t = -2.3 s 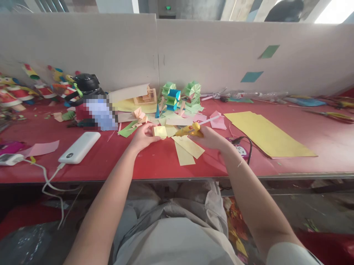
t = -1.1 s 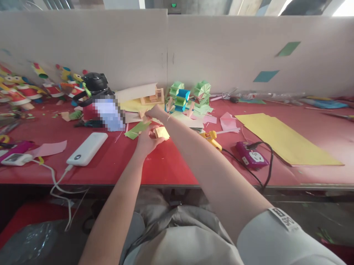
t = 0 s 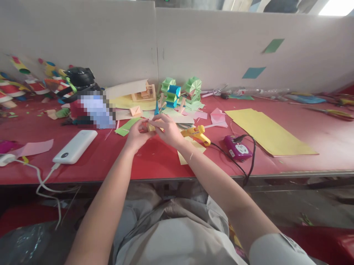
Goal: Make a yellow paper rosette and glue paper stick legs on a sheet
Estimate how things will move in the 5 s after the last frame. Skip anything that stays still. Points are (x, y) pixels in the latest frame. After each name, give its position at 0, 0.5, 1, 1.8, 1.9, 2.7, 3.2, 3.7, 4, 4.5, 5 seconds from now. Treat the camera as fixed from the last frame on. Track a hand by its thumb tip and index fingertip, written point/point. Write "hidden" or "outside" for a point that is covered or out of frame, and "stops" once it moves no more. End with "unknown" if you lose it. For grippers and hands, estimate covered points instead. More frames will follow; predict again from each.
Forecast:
yellow hot glue gun: (196, 132) (196, 132) (196, 132) (196, 132) (196, 132) (194, 132) (183, 123) (180, 123) (180, 123) (181, 126) (194, 132)
yellow and peach pleated paper rosette: (150, 127) (149, 127) (150, 126) (150, 125) (151, 126) (159, 128) (163, 131) (163, 131) (164, 132) (162, 128) (156, 125)
folded peach paper piece: (154, 126) (152, 126) (151, 124) (151, 123) (152, 124) (160, 128) (164, 131) (164, 132) (165, 132) (162, 126) (157, 124)
left hand: (157, 133)/(151, 120) (156, 133)/(150, 119) (156, 131)/(152, 119) (154, 130)/(152, 122) (154, 130)/(154, 121) (156, 133)/(157, 123) (161, 135)/(161, 125) (161, 135)/(162, 124) (162, 134)/(162, 124) (163, 132)/(160, 123) (156, 130)/(153, 121)
right hand: (157, 125)/(146, 125) (157, 130)/(148, 128) (157, 133)/(148, 132) (157, 131)/(152, 130) (157, 131)/(154, 130) (198, 141)/(205, 134) (182, 129)/(181, 126) (180, 130)/(179, 126) (180, 130)/(179, 127) (181, 132)/(182, 131) (195, 141)/(199, 138)

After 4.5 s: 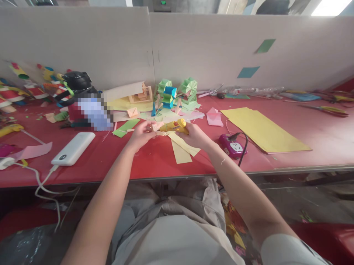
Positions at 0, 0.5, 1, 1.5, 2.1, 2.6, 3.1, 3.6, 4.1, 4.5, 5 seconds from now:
yellow hot glue gun: (176, 126) (189, 132) stops
yellow and peach pleated paper rosette: (158, 128) (152, 126) (149, 126) (149, 127) (150, 125) (150, 125) (150, 125) (152, 128) (161, 135) (163, 138) (162, 139)
folded peach paper piece: (158, 127) (153, 125) (149, 125) (150, 126) hidden hidden hidden hidden hidden hidden hidden
folded peach paper piece: (133, 113) (133, 113) (133, 113) (136, 107) (153, 121) (152, 122) (150, 122) (153, 127) (162, 140) (163, 143) (162, 144)
left hand: (159, 132)/(157, 124) (153, 130)/(150, 121) (149, 131)/(146, 122) (148, 132)/(146, 123) (152, 131)/(147, 118) (156, 132)/(150, 119) (150, 123)/(150, 119) (151, 133)/(150, 118) (161, 141)/(161, 131) (162, 140)/(161, 136) (161, 140)/(160, 138)
right hand: (177, 132)/(178, 131) (191, 140)/(195, 138) (149, 116)/(145, 117) (140, 107)/(139, 107) (156, 121)/(155, 114) (156, 121)/(156, 115) (154, 123)/(155, 117) (149, 129)/(148, 123) (164, 136)/(165, 135) stops

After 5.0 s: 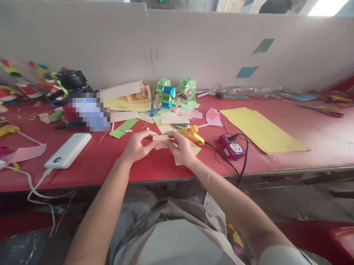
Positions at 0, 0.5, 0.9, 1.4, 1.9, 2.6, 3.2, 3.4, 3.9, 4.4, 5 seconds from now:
yellow hot glue gun: (191, 132) (191, 132) (195, 131) (198, 126) stops
yellow and peach pleated paper rosette: (161, 141) (155, 138) (157, 139) (158, 140) (159, 139) (163, 133) (166, 128) (164, 128) (161, 126) (160, 126) (160, 117)
left hand: (160, 142)/(159, 139) (154, 138)/(152, 136) (155, 139)/(154, 137) (157, 139)/(156, 138) (160, 139)/(158, 138) (159, 132)/(161, 131) (162, 126)/(160, 123) (160, 123)/(159, 124) (163, 130)/(162, 121) (156, 130)/(156, 118) (153, 118)/(153, 114)
right hand: (164, 140)/(163, 139) (185, 142)/(190, 146) (200, 137)/(200, 134) (206, 135)/(207, 128) (163, 142)/(159, 135) (166, 132)/(165, 132) (164, 131)/(166, 125) (160, 136)/(163, 123) (161, 135)/(162, 122) (166, 132)/(171, 123) (169, 126)/(174, 117)

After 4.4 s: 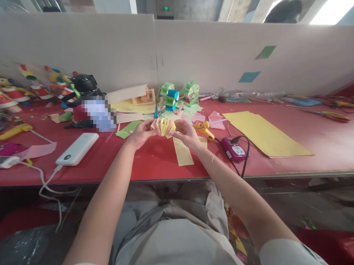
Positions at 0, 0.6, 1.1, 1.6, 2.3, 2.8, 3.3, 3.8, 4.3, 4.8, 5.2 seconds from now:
yellow and peach pleated paper rosette: (164, 127) (165, 119) (162, 118) (164, 119) (165, 125) (167, 128) (169, 126) (169, 126) (169, 126) (170, 129) (172, 128)
left hand: (160, 131)/(161, 120) (158, 120)/(158, 116) (152, 116)/(152, 118) (152, 115)/(154, 119) (158, 125)/(154, 129) (160, 128)/(155, 134) (163, 131)/(159, 137) (163, 131)/(161, 138) (163, 131)/(163, 137) (160, 128)/(158, 130) (158, 130)/(157, 129)
right hand: (170, 133)/(175, 124) (173, 128)/(178, 119) (169, 131)/(172, 123) (171, 128)/(176, 128) (172, 131)/(174, 133) (171, 133)/(172, 134) (169, 133)/(170, 136) (168, 134)/(168, 137) (167, 135)/(167, 136) (180, 137)/(184, 144) (204, 137)/(210, 132)

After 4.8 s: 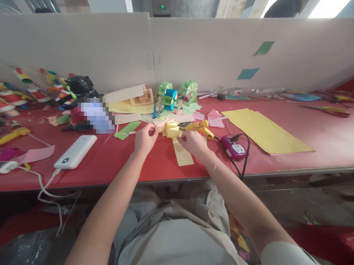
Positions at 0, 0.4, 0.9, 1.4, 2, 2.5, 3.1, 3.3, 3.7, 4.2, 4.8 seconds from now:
yellow hot glue gun: (200, 127) (200, 127) (204, 119) (192, 123) (175, 127) (175, 129) (198, 123) (206, 118) (209, 120) (208, 123) (208, 124)
left hand: (158, 128)/(157, 130) (157, 130)/(156, 129) (156, 134)/(159, 125) (157, 134)/(158, 124) stops
right hand: (180, 137)/(183, 143) (203, 136)/(209, 131) (204, 129)/(204, 125) unknown

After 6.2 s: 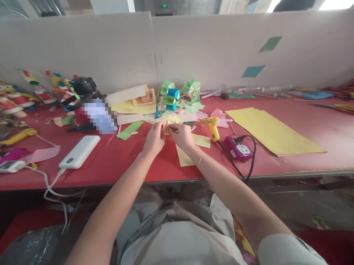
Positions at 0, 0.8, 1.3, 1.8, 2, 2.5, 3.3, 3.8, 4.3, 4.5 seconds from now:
yellow and peach pleated paper rosette: (171, 123) (169, 122) (164, 125) (162, 120) (164, 120) (164, 121) (164, 121) (163, 123) stops
left hand: (160, 135)/(167, 123) (162, 133)/(166, 123) (158, 130)/(160, 122) (159, 126)/(163, 124) (160, 127)/(164, 124) (161, 127)/(164, 125) (152, 126)/(150, 118) (150, 127)/(154, 125) stops
right hand: (169, 128)/(166, 131) (170, 131)/(162, 128) (171, 127)/(165, 125) (168, 127)/(164, 125) (167, 127)/(165, 126) (167, 126)/(165, 128) (176, 121)/(177, 123) (176, 126)/(174, 129) (176, 127)/(173, 130) (175, 129)/(171, 126)

